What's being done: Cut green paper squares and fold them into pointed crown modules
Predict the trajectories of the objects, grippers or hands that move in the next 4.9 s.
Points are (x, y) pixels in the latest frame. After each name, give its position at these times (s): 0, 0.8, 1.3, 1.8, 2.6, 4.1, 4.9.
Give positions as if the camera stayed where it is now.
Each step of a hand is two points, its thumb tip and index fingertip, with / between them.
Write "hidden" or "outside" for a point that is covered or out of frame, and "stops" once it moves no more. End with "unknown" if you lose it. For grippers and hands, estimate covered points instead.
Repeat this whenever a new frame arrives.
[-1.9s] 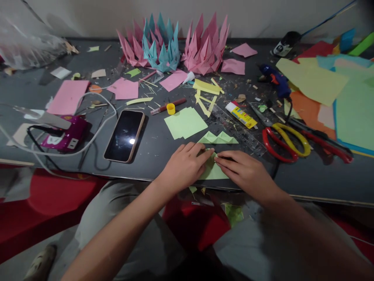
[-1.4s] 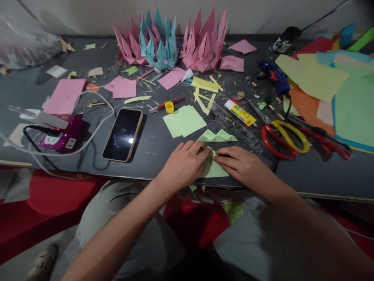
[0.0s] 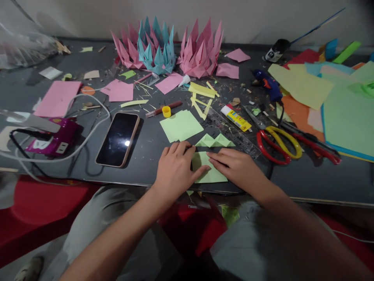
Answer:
left hand: (205, 165)/(195, 150) (203, 170)/(205, 166) (201, 170)/(204, 168) (199, 170)/(205, 166) (199, 173)/(198, 173) (207, 179)/(204, 173) (205, 179)/(206, 177)
right hand: (213, 161)/(206, 154) (213, 161)/(206, 155) (212, 161)/(204, 153) (212, 161)/(204, 152) (212, 162)/(203, 153) (212, 172)/(211, 174) (208, 166)/(210, 169)

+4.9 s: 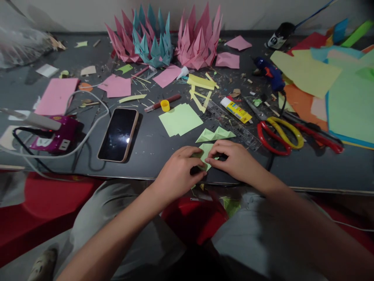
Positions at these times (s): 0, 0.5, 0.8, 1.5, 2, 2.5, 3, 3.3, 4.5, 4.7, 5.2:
light green folded paper square: (206, 156) (204, 155) (205, 155) (207, 155) (205, 147) (209, 157) (207, 158) (207, 159) (211, 159) (210, 158) (208, 157)
left hand: (205, 171)/(206, 169) (203, 184)/(207, 173) (205, 180)/(203, 177) (212, 168)/(203, 158) (211, 165)/(211, 166) (204, 162)/(205, 161) (203, 159)/(203, 157) (203, 158)/(204, 157) (200, 158)/(205, 152) (203, 156)/(205, 152) (202, 145)/(207, 141)
right hand: (207, 159)/(209, 162) (209, 163)/(211, 159) (218, 155)/(216, 152) (210, 151)/(211, 142) (216, 145)/(217, 137) (212, 146)/(208, 147) (213, 156)/(206, 153) (213, 158)/(206, 155) (223, 153)/(215, 151) (217, 151)/(213, 145) (210, 145)/(208, 145)

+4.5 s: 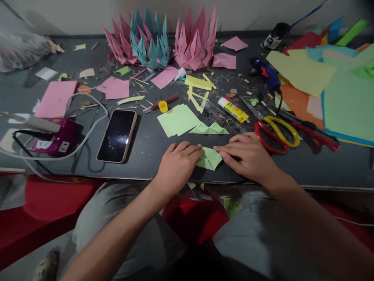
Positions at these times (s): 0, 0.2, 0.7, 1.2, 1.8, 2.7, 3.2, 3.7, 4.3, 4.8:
light green folded paper square: (209, 158) (208, 158) (206, 156) (207, 157) (207, 157) (207, 157) (215, 155) (204, 147) (199, 144) (200, 143)
left hand: (198, 157)/(203, 152) (201, 156)/(203, 152) (200, 145)/(205, 141) (198, 144)/(202, 146) (196, 151)/(200, 149) (199, 147)/(201, 144) (203, 149)/(206, 145) (195, 152)/(198, 153) (197, 159)/(202, 159) (200, 157)/(201, 158)
right hand: (221, 153)/(213, 151) (215, 151)/(211, 145) (208, 145)/(206, 145) (214, 148)/(206, 147) (214, 148)/(206, 147) (214, 158)/(215, 153) (229, 150)/(224, 152) (205, 160)/(205, 156) (212, 160)/(208, 160) (209, 154)/(210, 156)

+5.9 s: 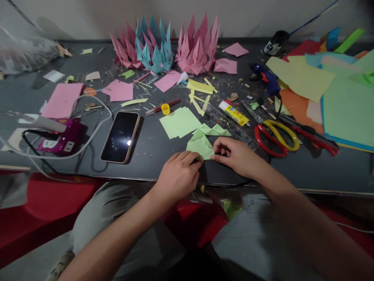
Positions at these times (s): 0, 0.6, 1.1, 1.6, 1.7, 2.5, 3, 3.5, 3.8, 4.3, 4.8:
left hand: (197, 168)/(203, 163) (199, 166)/(202, 161) (197, 159)/(197, 157) (194, 160)/(198, 161) (195, 163)/(197, 162) (208, 163)/(207, 164) (207, 163)/(208, 164) (207, 171)/(209, 167) (202, 170)/(205, 166) (200, 167)/(201, 165) (198, 158)/(198, 158)
right hand: (212, 156)/(217, 153) (214, 145)/(202, 145) (213, 156)/(207, 157) (217, 155)/(208, 158) (217, 157)/(209, 160) (214, 155)/(215, 158) (214, 155)/(214, 157) (214, 155)/(217, 155) (219, 153)/(216, 156) (213, 171)/(206, 168) (212, 172)/(202, 165)

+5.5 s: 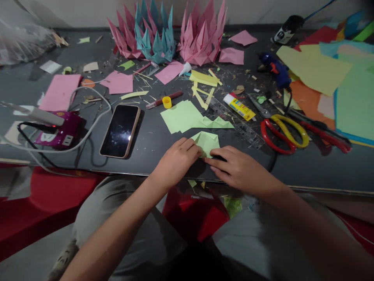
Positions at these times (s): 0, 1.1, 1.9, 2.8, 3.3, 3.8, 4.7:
left hand: (200, 155)/(198, 155) (195, 158)/(197, 155) (200, 155)/(201, 153) (203, 171)/(206, 158) (206, 174)/(208, 160) (206, 174)/(209, 159) (211, 172)/(208, 160)
right hand: (213, 168)/(203, 160) (212, 164)/(207, 165) (210, 166)/(204, 161) (218, 153)/(211, 154) (210, 149)/(210, 152) (208, 148)/(212, 147) (211, 137)/(207, 139)

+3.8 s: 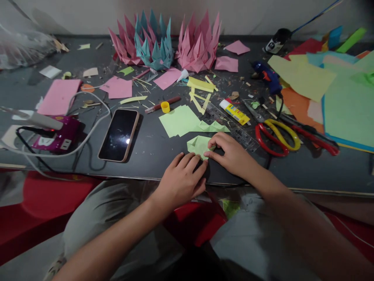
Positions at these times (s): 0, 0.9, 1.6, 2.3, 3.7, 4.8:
light green folded paper square: (199, 147) (199, 147) (197, 147) (198, 148) (202, 153) (205, 154)
left hand: (204, 177)/(207, 162) (208, 175)/(206, 164) (207, 174)/(205, 164) (192, 141)/(187, 143) (190, 151)/(194, 152) (198, 167)/(206, 157)
right hand: (206, 151)/(209, 151) (208, 141)/(205, 143) (203, 146)/(201, 144) (205, 151)/(201, 145) (212, 146)/(209, 148) (222, 158)/(204, 153)

